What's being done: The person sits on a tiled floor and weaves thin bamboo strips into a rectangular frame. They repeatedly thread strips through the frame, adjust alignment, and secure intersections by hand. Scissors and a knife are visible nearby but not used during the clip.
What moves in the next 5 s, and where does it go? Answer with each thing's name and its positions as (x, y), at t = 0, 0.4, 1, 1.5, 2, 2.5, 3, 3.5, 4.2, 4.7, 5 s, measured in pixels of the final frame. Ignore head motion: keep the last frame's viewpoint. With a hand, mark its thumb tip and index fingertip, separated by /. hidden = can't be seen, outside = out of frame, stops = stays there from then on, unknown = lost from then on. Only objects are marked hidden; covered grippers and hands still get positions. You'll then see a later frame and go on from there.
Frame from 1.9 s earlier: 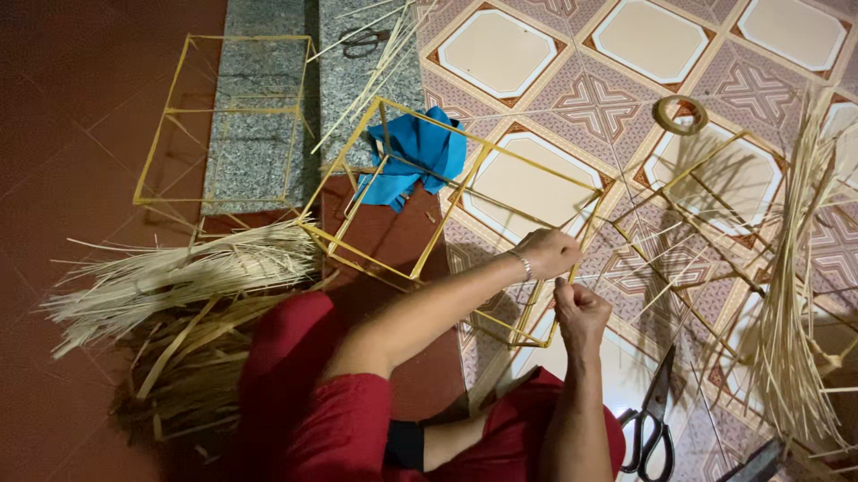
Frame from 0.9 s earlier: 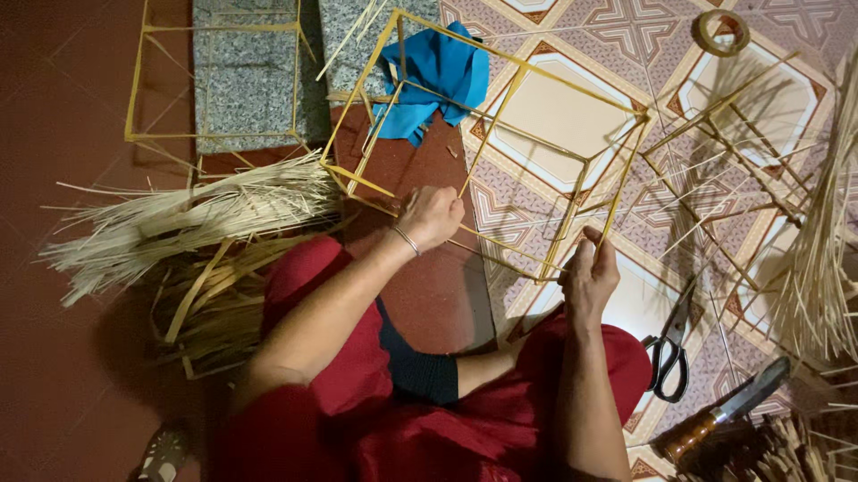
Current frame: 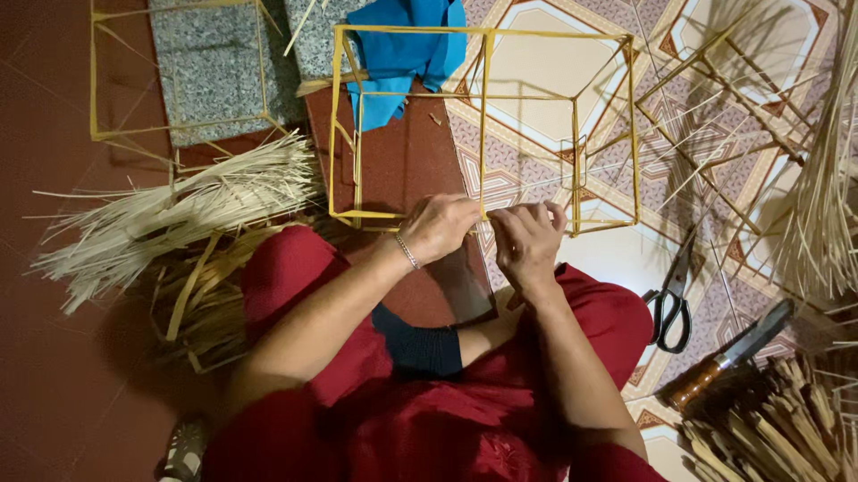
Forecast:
yellow rectangular box frame: (483, 127) (483, 121) (488, 123) (479, 128) (499, 102) (495, 89) (481, 104) (473, 107) (469, 117) (450, 99) (450, 109)
left hand: (480, 215)/(478, 215) (483, 206)/(476, 208) (501, 176)/(486, 179) (490, 147)/(468, 149) (503, 57)/(480, 60) (503, 29)/outside (465, 184)/(466, 177) (472, 158)/(464, 144) (475, 143)/(485, 151) (463, 126)/(455, 139) (438, 116)/(447, 116)
right hand: (496, 220)/(496, 212) (499, 218)/(502, 207) (488, 230)/(486, 211) (459, 229)/(466, 227) (475, 202)/(494, 209) (465, 192)/(483, 161) (487, 189)/(495, 156) (484, 187)/(491, 184) (467, 200)/(491, 201) (467, 198)/(500, 198) (456, 205)/(491, 209)

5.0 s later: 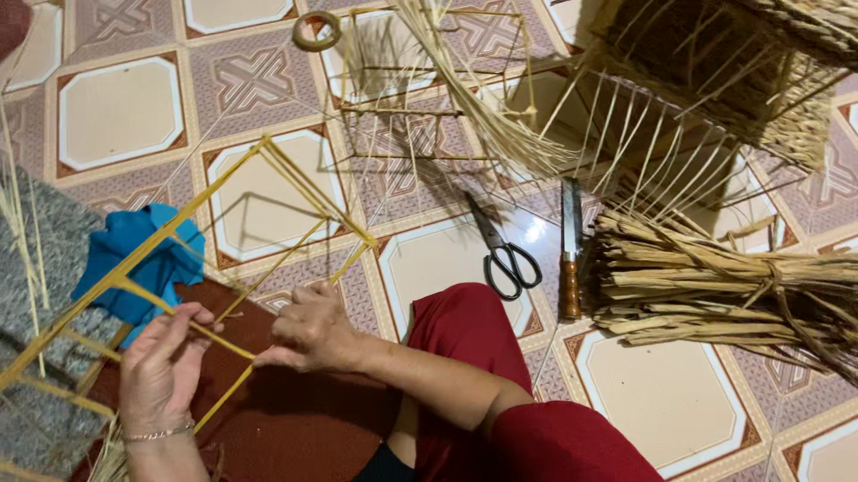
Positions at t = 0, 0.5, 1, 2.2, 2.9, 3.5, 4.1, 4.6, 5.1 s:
yellow rectangular box frame: (181, 308) (183, 305) (178, 311) (215, 302) (213, 298) (235, 282) (235, 292) (243, 290) (263, 276)
left hand: (181, 317)/(192, 308) (180, 308)/(181, 311) (172, 309)/(181, 306) (179, 266)/(187, 280) (197, 242)/(205, 251) (299, 305)/(298, 315) (328, 315)/(326, 328) (340, 322)/(336, 326) (237, 409)/(238, 405)
right hand: (259, 368)/(293, 341) (263, 368)/(293, 340) (264, 371)/(293, 343) (271, 361)/(296, 348) (281, 362)/(311, 342) (330, 340)/(333, 320) (357, 280)/(348, 286) (378, 256)/(370, 259) (388, 251)/(389, 256)

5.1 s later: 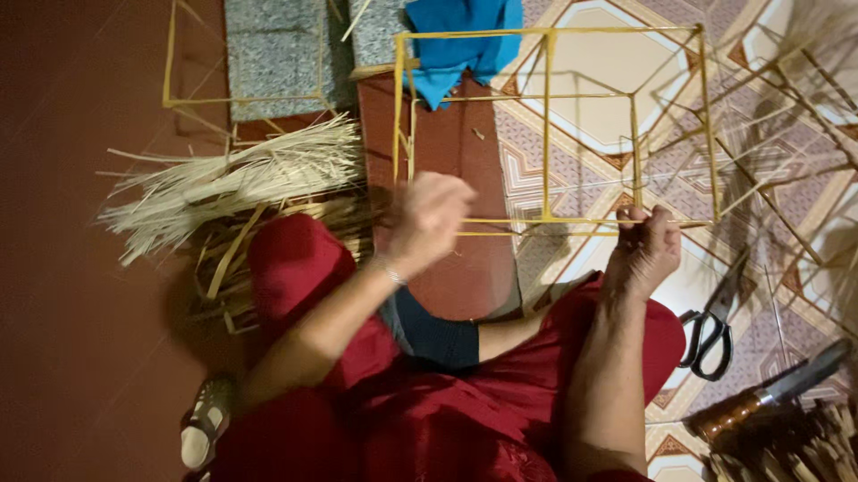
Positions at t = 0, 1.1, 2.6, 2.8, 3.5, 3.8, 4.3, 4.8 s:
left hand: (463, 199)/(467, 197) (447, 215)/(450, 216) (455, 220)/(445, 222) stops
right hand: (667, 211)/(658, 215) (557, 216)/(551, 214) (550, 128)/(547, 142) (553, 101)/(539, 114) (546, 88)/(540, 105) (549, 75)/(541, 72) (543, 46)/(541, 51) (547, 47)/(553, 55)

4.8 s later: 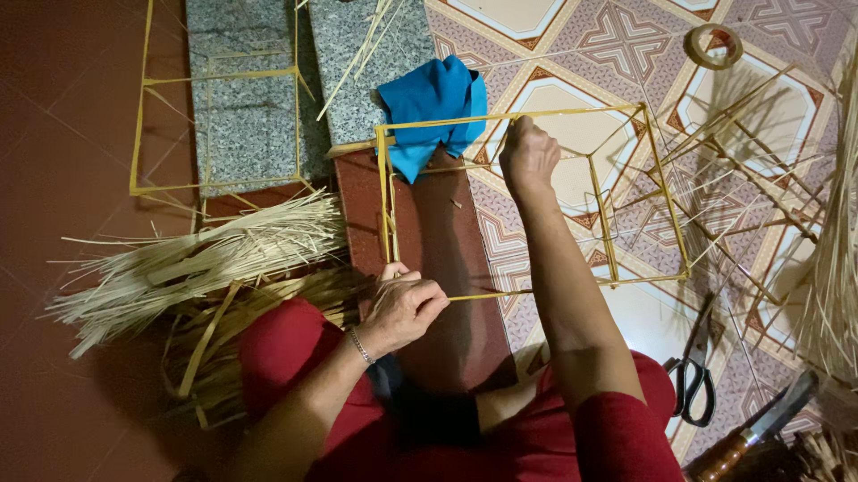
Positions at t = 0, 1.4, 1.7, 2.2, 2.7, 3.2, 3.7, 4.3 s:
left hand: (446, 300)/(437, 304) (375, 179)/(381, 175) (383, 175)/(393, 182) (386, 164)/(383, 168) (379, 123)/(398, 129) (381, 125)/(381, 134) (377, 126)/(377, 137) (382, 188)/(382, 200)
right hand: (514, 127)/(520, 134) (518, 238)/(536, 216) (526, 253)/(535, 245) (528, 250)/(533, 244) (528, 251)/(532, 244) (528, 250)/(533, 245) (527, 253)/(533, 248) (533, 247)/(534, 248)

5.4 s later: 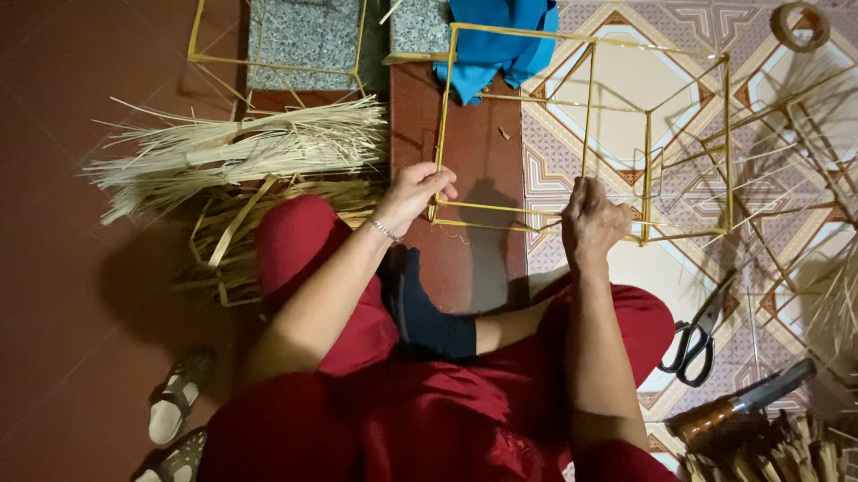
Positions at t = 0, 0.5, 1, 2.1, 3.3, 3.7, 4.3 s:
yellow rectangular box frame: (585, 134) (584, 139) (593, 135) (617, 116) (627, 93) (630, 96) (631, 106)
small curly fibre scrap: (456, 238) (456, 238) (456, 238) (456, 238) (482, 221) hidden hidden
left hand: (447, 173)/(452, 183) (447, 199)/(437, 193) (477, 204)/(471, 208) (441, 170)/(425, 161) (463, 213)/(469, 214) (204, 223)/(185, 242) (413, 179)/(425, 165)
right hand: (582, 180)/(582, 190) (584, 193)/(585, 182) (631, 238)/(645, 238) (616, 189)/(614, 192) (622, 177)/(619, 179) (627, 178)/(625, 181) (623, 183)/(620, 184)

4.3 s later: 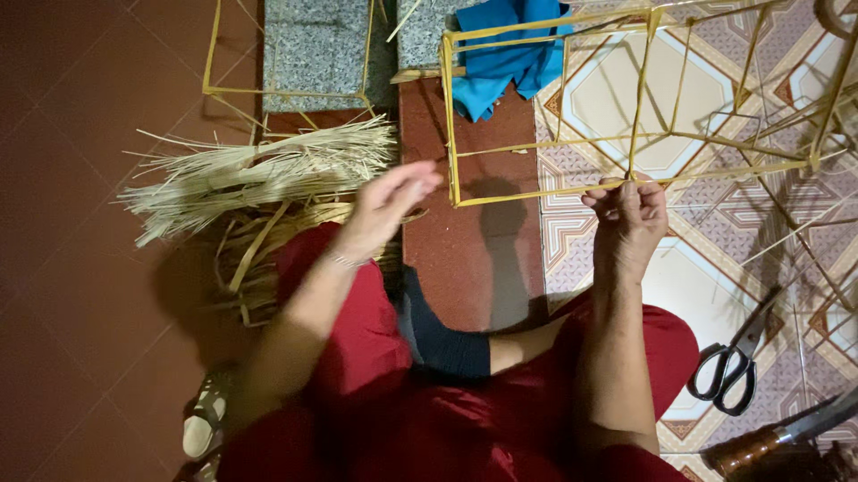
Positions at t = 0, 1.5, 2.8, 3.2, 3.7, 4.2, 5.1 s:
left hand: (416, 188)/(428, 173) (455, 157)/(463, 175) (441, 84)/(450, 84) (431, 71)/(461, 70) (443, 73)/(440, 75) (442, 70)/(454, 67) (475, 177)/(460, 154)
right hand: (633, 182)/(631, 182) (629, 185)/(624, 189) (624, 196)/(623, 198) (624, 196)/(622, 199) (623, 195)/(620, 196) (623, 196)/(619, 196) (566, 189)/(568, 182)

